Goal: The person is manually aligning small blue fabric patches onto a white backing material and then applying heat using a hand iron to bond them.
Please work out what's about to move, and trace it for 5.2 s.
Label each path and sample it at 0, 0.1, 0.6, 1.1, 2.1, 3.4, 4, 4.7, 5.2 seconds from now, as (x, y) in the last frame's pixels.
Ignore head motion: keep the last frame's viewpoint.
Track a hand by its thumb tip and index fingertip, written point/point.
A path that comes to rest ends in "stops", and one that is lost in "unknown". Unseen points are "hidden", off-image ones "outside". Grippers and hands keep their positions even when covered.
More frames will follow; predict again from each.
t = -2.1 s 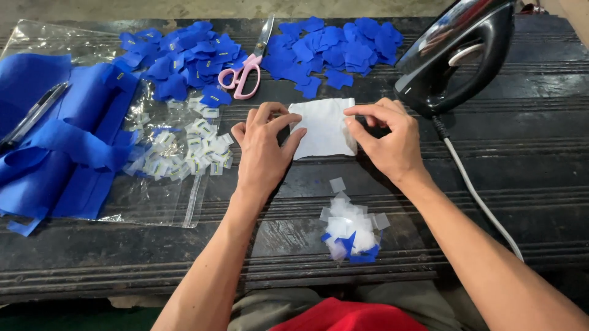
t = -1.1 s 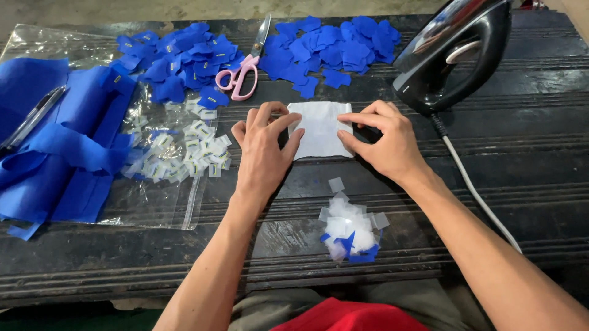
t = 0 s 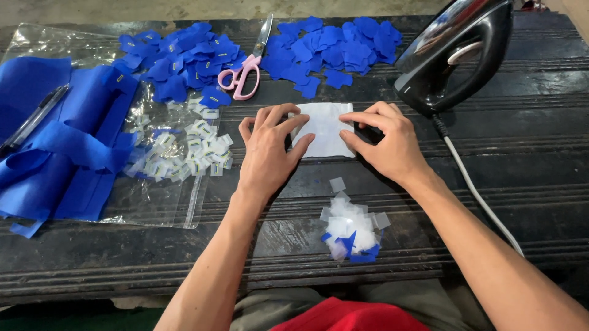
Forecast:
white cloth square: (323, 130) (323, 130) (323, 130) (325, 130) (326, 128) (311, 126) (321, 128) stops
black clothes iron: (455, 54) (455, 54) (455, 54) (455, 54) (449, 51) (390, 102) (394, 112) (399, 129) (391, 131)
left hand: (313, 136)/(307, 120) (313, 137)/(307, 122) (312, 137)/(306, 121) (312, 137)/(306, 121) (312, 138)/(308, 122) (309, 134)/(310, 127) (310, 137)/(321, 126) (311, 138)/(315, 121) (311, 138)/(310, 121)
right hand: (342, 133)/(343, 118) (342, 134)/(343, 119) (343, 134)/(342, 118) (354, 116)/(352, 106) (478, 48)/(485, 53) (392, 83)/(402, 59) (394, 94)/(400, 70) (406, 118)/(407, 93) (398, 122)/(393, 99)

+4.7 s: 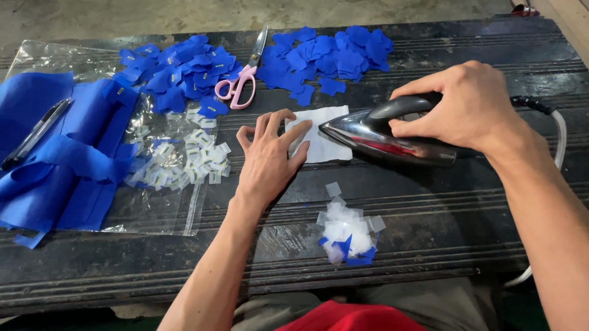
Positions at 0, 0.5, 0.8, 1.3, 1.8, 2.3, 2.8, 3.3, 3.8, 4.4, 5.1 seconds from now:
black clothes iron: (391, 133) (383, 136) (382, 137) (380, 137) (379, 137) (381, 141) (381, 136) (382, 138) (385, 133) (429, 46) (442, 52)
right hand: (397, 123)/(397, 99) (389, 127)/(384, 105) (387, 131)/(384, 106) (389, 126)/(382, 105) (387, 129)/(381, 105) (388, 132)/(382, 110) (391, 126)/(382, 107) (389, 132)/(383, 111) (392, 123)/(389, 102) (445, 24)/(469, 26) (452, 56)/(470, 70)

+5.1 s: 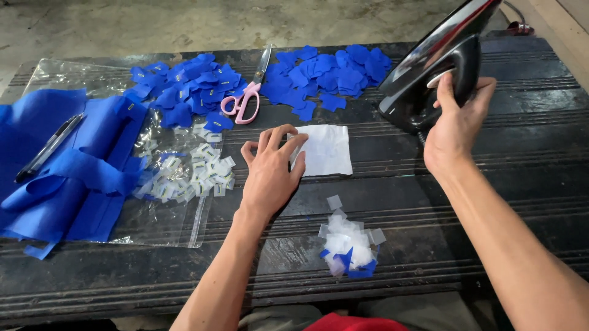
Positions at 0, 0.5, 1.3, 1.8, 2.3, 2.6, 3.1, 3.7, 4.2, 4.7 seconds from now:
white cloth square: (321, 150) (321, 151) (320, 151) (320, 149) (316, 140) (316, 139) (316, 140) (317, 140) (318, 138) (320, 135)
left hand: (301, 154)/(307, 142) (299, 154)/(307, 145) (305, 159)/(312, 152) (322, 177)/(317, 166) (307, 150)/(306, 149) (307, 151)/(305, 149) (308, 151)/(304, 151) (310, 151)/(307, 149) (314, 151)/(312, 151) (313, 139)/(310, 141)
right hand: (446, 77)/(464, 90) (431, 80)/(486, 78) (331, 151)/(329, 138) (331, 150)/(329, 147) (338, 147)/(338, 147) (330, 155)/(326, 140) (330, 153)/(325, 146) (321, 164)/(321, 163) stops

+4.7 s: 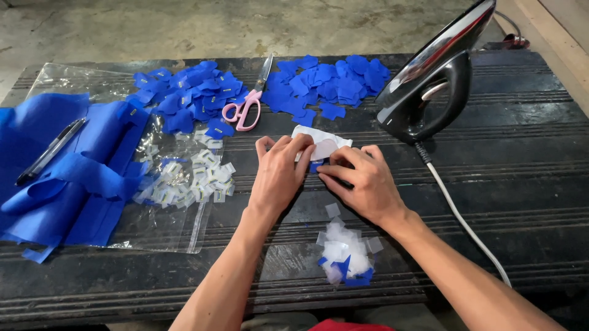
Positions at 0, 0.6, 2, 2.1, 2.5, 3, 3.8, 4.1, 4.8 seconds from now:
white cloth square: (321, 143) (310, 136) (270, 129) stops
left hand: (313, 148)/(310, 149) (313, 146)/(310, 147) (325, 170)/(322, 156) (326, 172)/(321, 156) stops
right hand: (322, 174)/(324, 171) (320, 172)/(326, 172) (329, 163)/(330, 159) (329, 164)/(330, 158) (328, 165)/(329, 158) (326, 167)/(324, 157) (325, 167)/(321, 157) (326, 165)/(321, 156) (334, 157)/(333, 155)

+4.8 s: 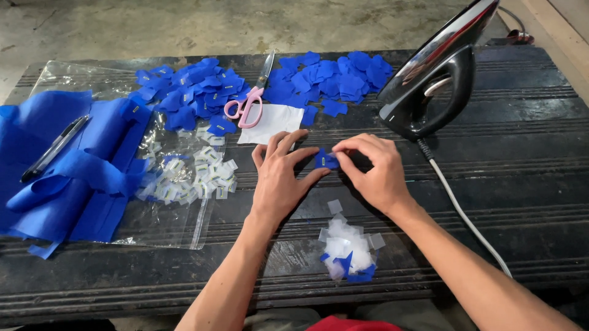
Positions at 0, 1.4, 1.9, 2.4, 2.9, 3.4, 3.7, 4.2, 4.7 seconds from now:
blue fabric patch with label: (326, 160) (324, 157) (323, 159) (325, 160) (324, 161) (324, 160) (325, 161) (297, 136) hidden
left hand: (327, 172)/(318, 153) (322, 169)/(308, 123) (319, 164)/(309, 126) (319, 163)/(308, 126) (319, 163)/(309, 127) (319, 159)/(308, 126) (318, 159)/(309, 127) (290, 136)/(289, 130) (208, 127)/(202, 124)
right hand: (335, 153)/(334, 152) (327, 161)/(326, 135) (324, 168)/(326, 151) (327, 157)/(327, 154) (330, 157)/(330, 156) (328, 156)/(330, 156) (327, 160)/(331, 156) (332, 146)/(322, 147) (328, 151)/(322, 147)

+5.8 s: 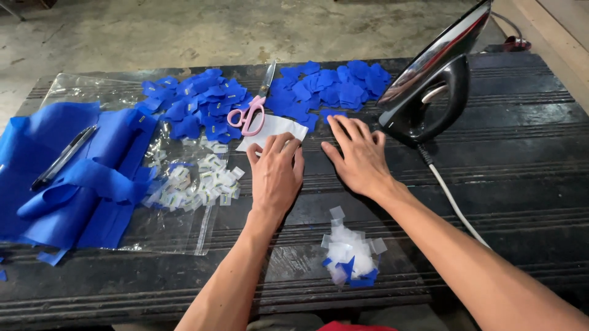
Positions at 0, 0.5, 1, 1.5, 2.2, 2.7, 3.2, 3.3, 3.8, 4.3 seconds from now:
plain blue fabric patch: (332, 117) (325, 161) (325, 166) (325, 165) (325, 166) (325, 166) (324, 166) (324, 165) (325, 163) hidden
small translucent label: hidden hidden hidden hidden hidden hidden (294, 149) (307, 154) (333, 152) (334, 162)
left hand: (298, 150)/(300, 146) (312, 158)/(316, 150) (318, 170)/(317, 163) (254, 171)/(241, 164) (234, 155)/(235, 147) (237, 151)/(226, 146) (295, 150)/(274, 133) (309, 161)/(291, 136) (329, 158)/(330, 150) (331, 162)/(330, 155)
right hand: (324, 145)/(329, 121) (329, 172)/(329, 171) (329, 171)/(330, 161) (330, 170)/(330, 163) (330, 170)/(330, 163) (330, 171)/(331, 163) (328, 169)/(328, 160) (328, 168)/(328, 155) (328, 169)/(333, 148) (331, 165)/(333, 158)

